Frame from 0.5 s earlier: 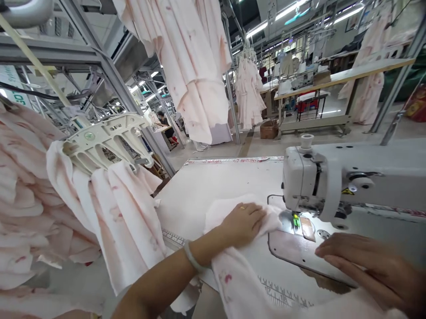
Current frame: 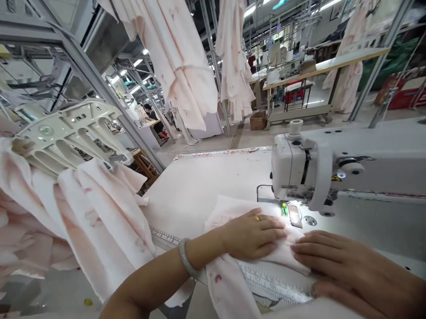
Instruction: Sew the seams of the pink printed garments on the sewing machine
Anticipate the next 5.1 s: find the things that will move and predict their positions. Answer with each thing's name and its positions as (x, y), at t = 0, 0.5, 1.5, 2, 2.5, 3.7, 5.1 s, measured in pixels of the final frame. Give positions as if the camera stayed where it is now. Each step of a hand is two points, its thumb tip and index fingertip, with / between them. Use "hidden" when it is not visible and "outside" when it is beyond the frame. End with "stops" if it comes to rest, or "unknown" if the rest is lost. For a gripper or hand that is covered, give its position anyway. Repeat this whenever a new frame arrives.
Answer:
small pink printed fabric piece: (230, 257) (230, 245) (234, 260) (229, 250) (230, 252) (230, 249) (240, 242)
left hand: (277, 246)/(286, 237) (272, 228)/(284, 221) (273, 237)/(287, 233) (268, 219)/(283, 221) (278, 228)/(288, 227) (269, 215)/(282, 214) (285, 244)/(292, 237)
right hand: (310, 281)/(291, 261) (300, 247)/(286, 230) (304, 248)/(290, 235) (307, 238)/(295, 226) (308, 239)/(286, 223) (307, 238)/(292, 221) (301, 247)/(287, 235)

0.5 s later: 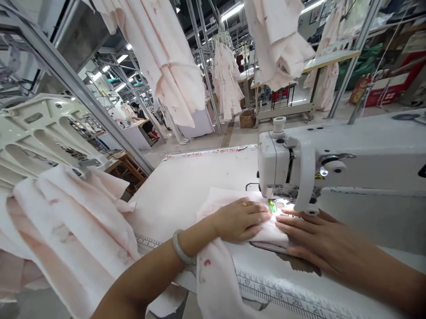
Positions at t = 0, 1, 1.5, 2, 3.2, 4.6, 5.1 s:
small pink printed fabric piece: (220, 248) (223, 264) (219, 253) (219, 256) (219, 252) (229, 244) (228, 236)
left hand: (261, 227)/(272, 219) (262, 236)/(275, 231) (256, 218)/(271, 219) (266, 227)/(275, 225) (257, 214)/(270, 212) (273, 243)/(279, 236) (264, 225)/(273, 220)
right hand: (287, 246)/(274, 229) (291, 246)/(278, 234) (293, 236)/(282, 224) (294, 237)/(273, 222) (293, 235)/(279, 219) (288, 245)/(275, 234) (286, 234)/(274, 226)

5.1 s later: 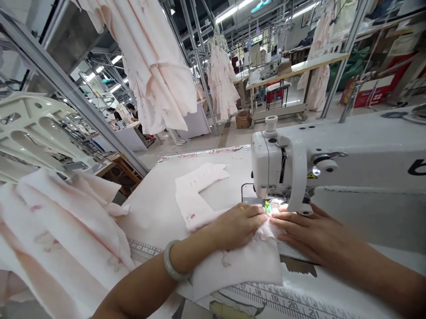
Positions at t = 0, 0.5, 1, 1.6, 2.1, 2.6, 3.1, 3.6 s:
small pink printed fabric piece: (223, 239) (223, 237) (223, 236) (224, 235) (224, 234) (225, 230) (225, 225) (228, 226)
left hand: (259, 227)/(268, 222) (258, 227)/(268, 222) (260, 230)/(269, 227) (263, 236)/(269, 231) (260, 232)/(269, 233) (257, 225)/(268, 221) (250, 219)/(265, 210) (237, 203)/(238, 193)
right hand: (281, 235)/(269, 228) (284, 235)/(271, 229) (290, 234)/(278, 236) (290, 235)/(272, 231) (285, 239)/(266, 223) (284, 244)/(266, 221) (286, 239)/(270, 221) (288, 231)/(279, 222)

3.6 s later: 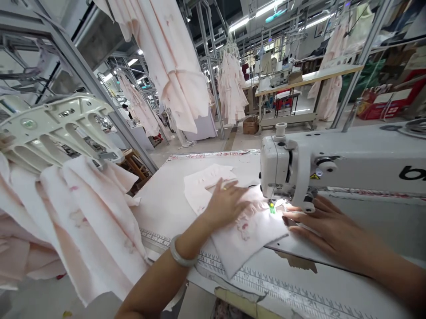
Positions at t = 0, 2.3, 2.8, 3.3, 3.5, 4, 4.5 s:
large pink printed garment panel: (106, 217) (93, 245) (68, 289) (184, 232) (202, 236) (176, 235) (196, 238)
left hand: (243, 201)/(245, 192) (86, 249)/(97, 247) outside/(100, 294) (161, 162)/(181, 165) (227, 215)/(232, 207) (234, 203)/(226, 205) (225, 176)/(222, 184)

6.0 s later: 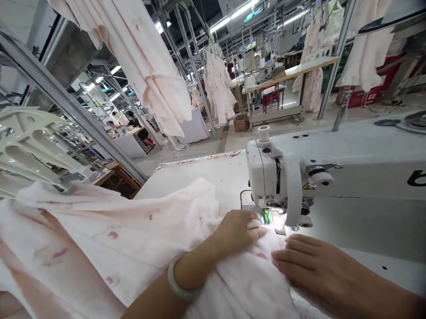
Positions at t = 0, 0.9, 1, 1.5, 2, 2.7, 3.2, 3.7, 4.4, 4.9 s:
left hand: (265, 232)/(253, 233) (266, 228)/(259, 229) (264, 227)/(260, 232) (261, 225)/(255, 233) (260, 220)/(256, 222) (257, 218)/(253, 218) (257, 228)/(256, 216) (283, 274)/(283, 252) (248, 256)/(261, 251) (253, 240)/(249, 235)
right hand: (289, 262)/(274, 269) (288, 252)/(273, 247) (288, 253)/(268, 243) (285, 252)/(276, 252) (287, 247)/(275, 245) (285, 247)/(270, 236) outside outside (314, 310)/(286, 304) (290, 254)/(278, 255)

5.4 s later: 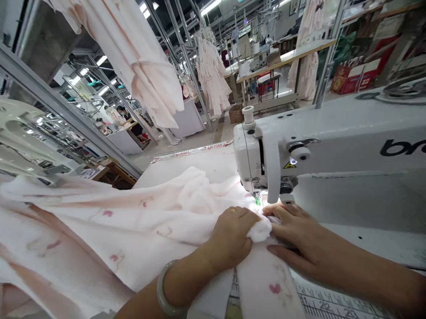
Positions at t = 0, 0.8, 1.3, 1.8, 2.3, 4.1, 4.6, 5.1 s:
left hand: (246, 236)/(261, 228) (245, 234)/(258, 232) (249, 237)/(260, 232) (255, 246)/(262, 245) (245, 223)/(253, 221) (251, 216)/(256, 215) (249, 223)/(261, 217) (256, 232)/(262, 217)
right hand: (266, 242)/(258, 236) (278, 222)/(280, 230) (274, 219)/(257, 218) (276, 220)/(259, 215) (282, 229)/(268, 231) (278, 220)/(269, 222) unknown

